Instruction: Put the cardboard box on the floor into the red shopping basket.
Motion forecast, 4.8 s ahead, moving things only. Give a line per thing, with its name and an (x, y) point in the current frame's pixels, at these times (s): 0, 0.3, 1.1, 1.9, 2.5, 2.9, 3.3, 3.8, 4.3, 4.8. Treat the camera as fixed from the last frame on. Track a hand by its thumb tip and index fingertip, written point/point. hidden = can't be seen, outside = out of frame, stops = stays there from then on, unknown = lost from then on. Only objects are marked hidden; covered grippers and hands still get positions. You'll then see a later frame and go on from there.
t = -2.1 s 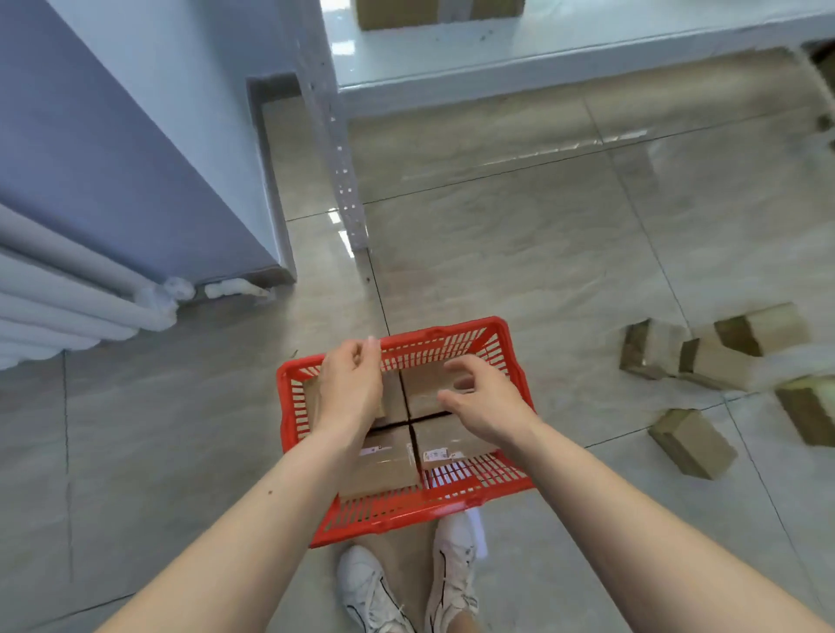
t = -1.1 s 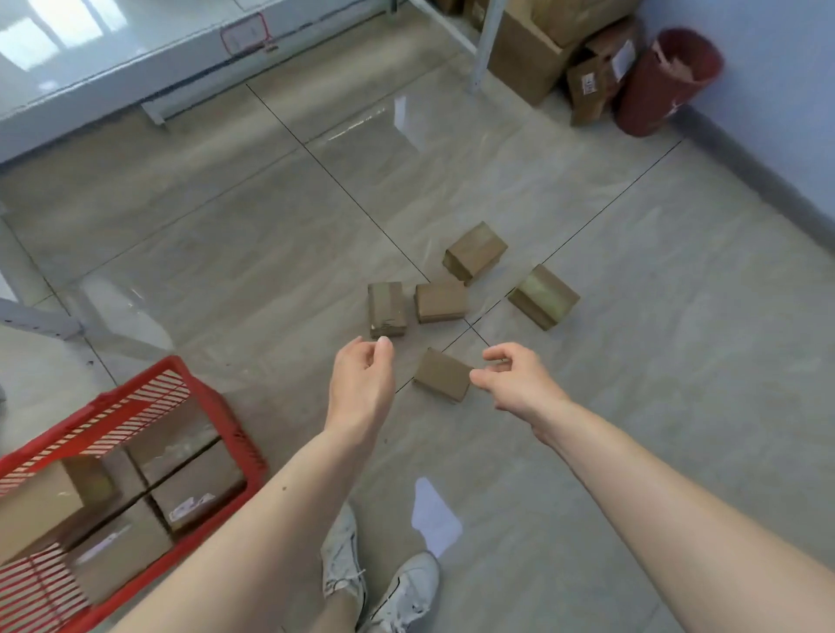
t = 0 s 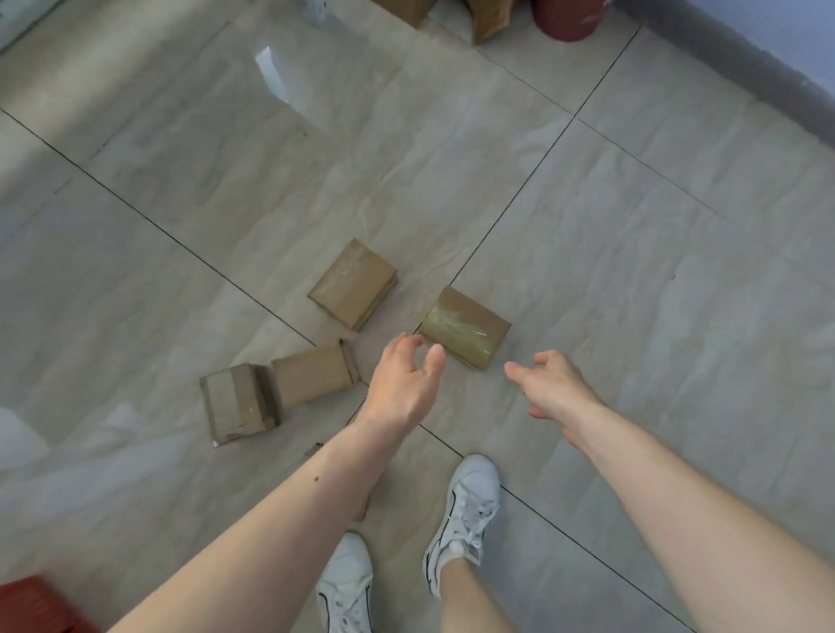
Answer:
cardboard box with yellow tape: (465, 328) (465, 328) (467, 309) (326, 320) outside outside outside outside outside outside
left hand: (437, 342)/(421, 331) (455, 317)/(437, 306) (441, 302)/(421, 302) (233, 352)/(202, 329) outside outside outside outside outside outside
right hand: (504, 360)/(534, 354) (494, 338)/(516, 340) (494, 314)/(512, 299) (339, 338)/(403, 271) outside outside outside outside outside outside

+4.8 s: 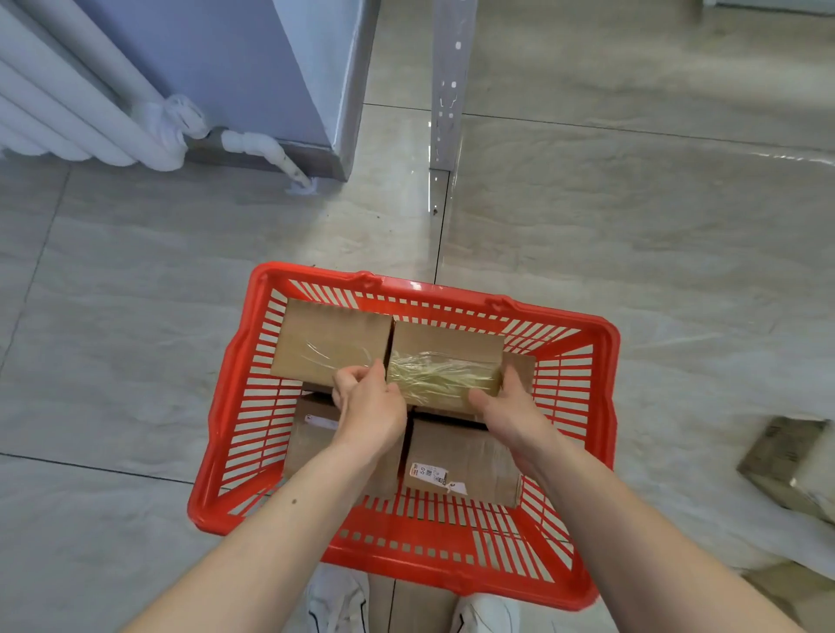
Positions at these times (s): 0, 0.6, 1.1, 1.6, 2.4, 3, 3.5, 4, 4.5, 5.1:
plain brown cardboard box: (796, 594) (796, 594) (796, 594) (796, 594) (796, 594) outside outside outside (776, 591) (356, 498)
left hand: (389, 379)/(376, 354) (581, 389)/(519, 338) outside outside outside outside outside outside outside (251, 565)/(237, 475)
right hand: (469, 389)/(493, 364) (636, 448)/(635, 427) outside outside outside outside outside outside outside (328, 583)/(430, 470)

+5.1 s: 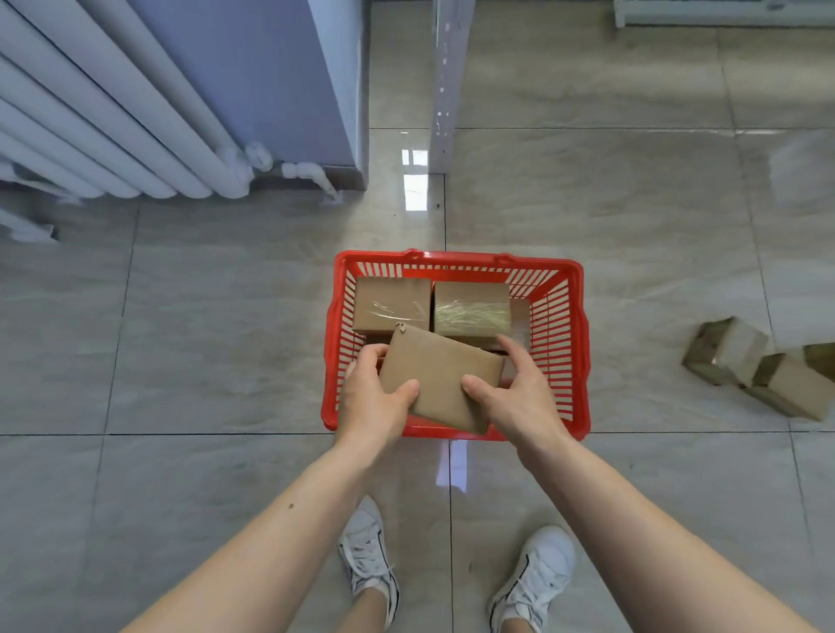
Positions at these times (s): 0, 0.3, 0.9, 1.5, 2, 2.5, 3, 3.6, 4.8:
plain brown cardboard box: (441, 377) (410, 373) (392, 375) (377, 368) (369, 367) stops
worn grey-brown cardboard box: (725, 351) (725, 351) (725, 351) (725, 351) (725, 351) (725, 351) (725, 351) (725, 351) (818, 320)
left hand: (416, 382)/(394, 348) (377, 367)/(362, 327) (381, 351)/(363, 325) (369, 361)/(358, 336) (428, 338)/(414, 308) (677, 358)/(648, 321) outside outside outside/(816, 306)
right hand: (459, 376)/(493, 332) (413, 379)/(436, 370) (388, 384)/(404, 381) (394, 381)/(411, 374) (477, 347)/(477, 352) (734, 375)/(735, 385) outside outside outside

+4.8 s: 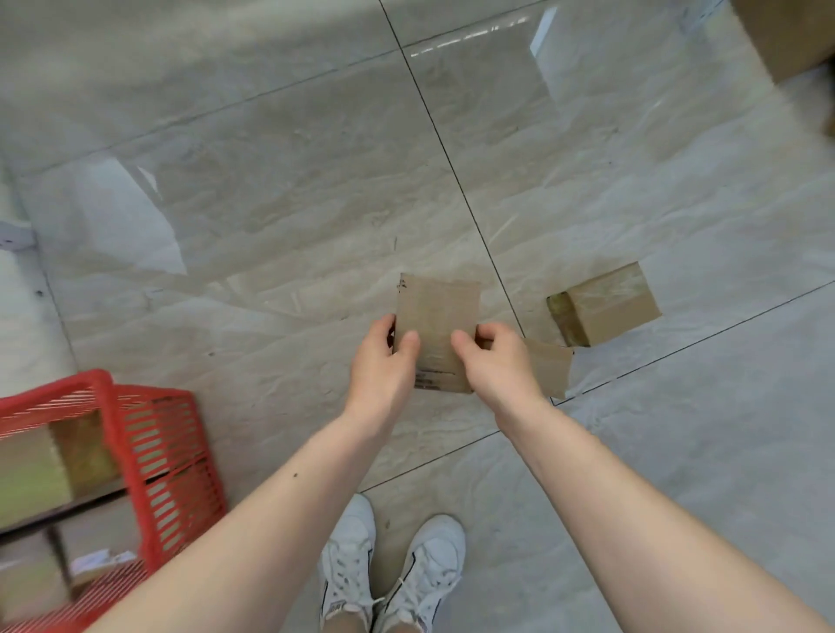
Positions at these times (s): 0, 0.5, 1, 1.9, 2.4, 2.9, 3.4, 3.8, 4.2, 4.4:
worn grey-brown cardboard box: (437, 332) (380, 293) (169, 452) outside outside outside outside stops
left hand: (416, 332)/(416, 322) (327, 307)/(300, 279) outside outside outside outside outside outside outside outside
right hand: (456, 329)/(464, 335) (394, 278)/(426, 295) (105, 499)/(134, 515) outside outside outside/(15, 557) outside outside outside outside/(312, 614)

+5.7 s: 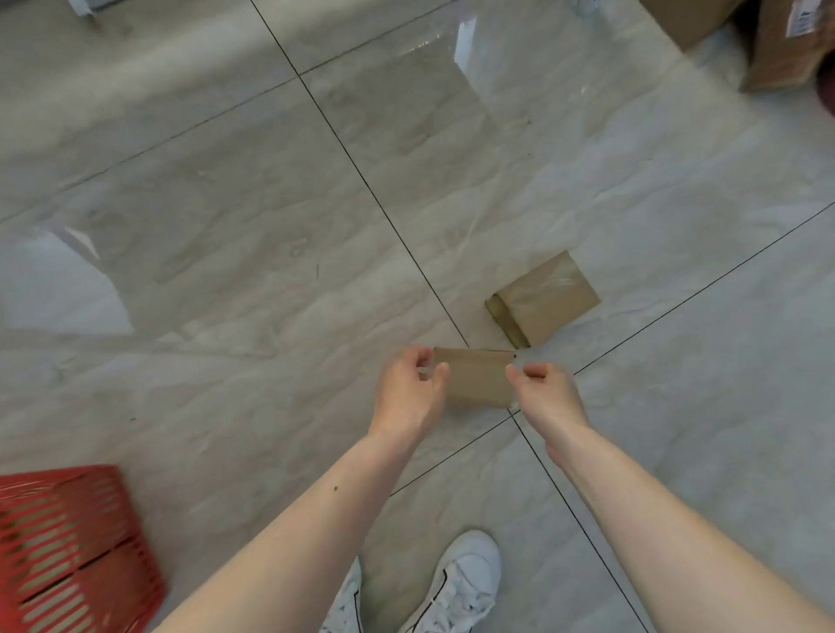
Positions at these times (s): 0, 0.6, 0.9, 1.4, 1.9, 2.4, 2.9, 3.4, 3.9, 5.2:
small tan cardboard box: (472, 377) (466, 370) (458, 351) (383, 277) (157, 480) outside outside outside outside outside
left hand: (443, 361)/(434, 349) (449, 367)/(435, 365) (430, 342)/(398, 337) (221, 211)/(200, 253) outside unknown
right hand: (509, 364)/(519, 365) (496, 349)/(493, 364) (500, 327)/(507, 330) (429, 190)/(481, 142) outside/(227, 283) unknown

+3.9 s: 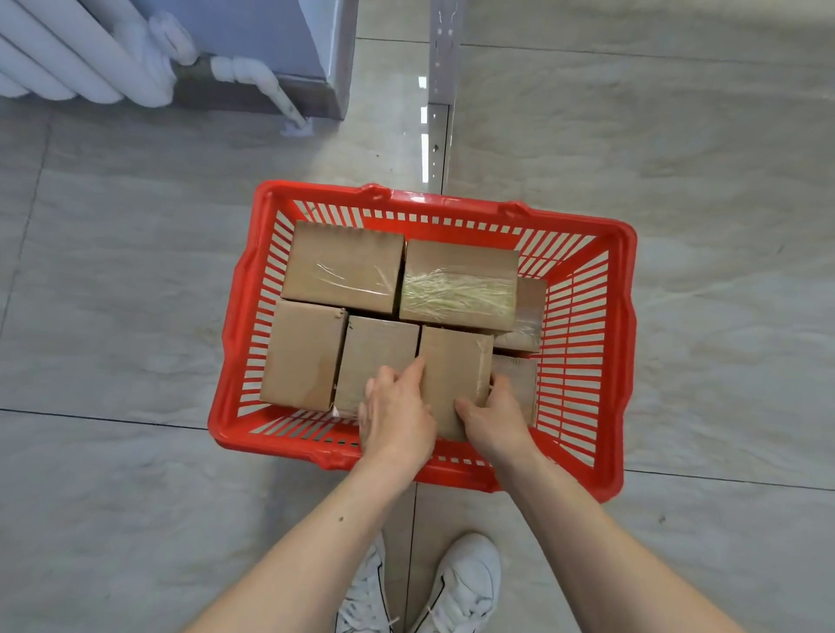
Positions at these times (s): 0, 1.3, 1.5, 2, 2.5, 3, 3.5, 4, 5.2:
left hand: (425, 402)/(418, 350) outside outside outside outside outside outside outside unknown
right hand: (459, 400)/(478, 379) outside outside outside outside outside outside outside unknown

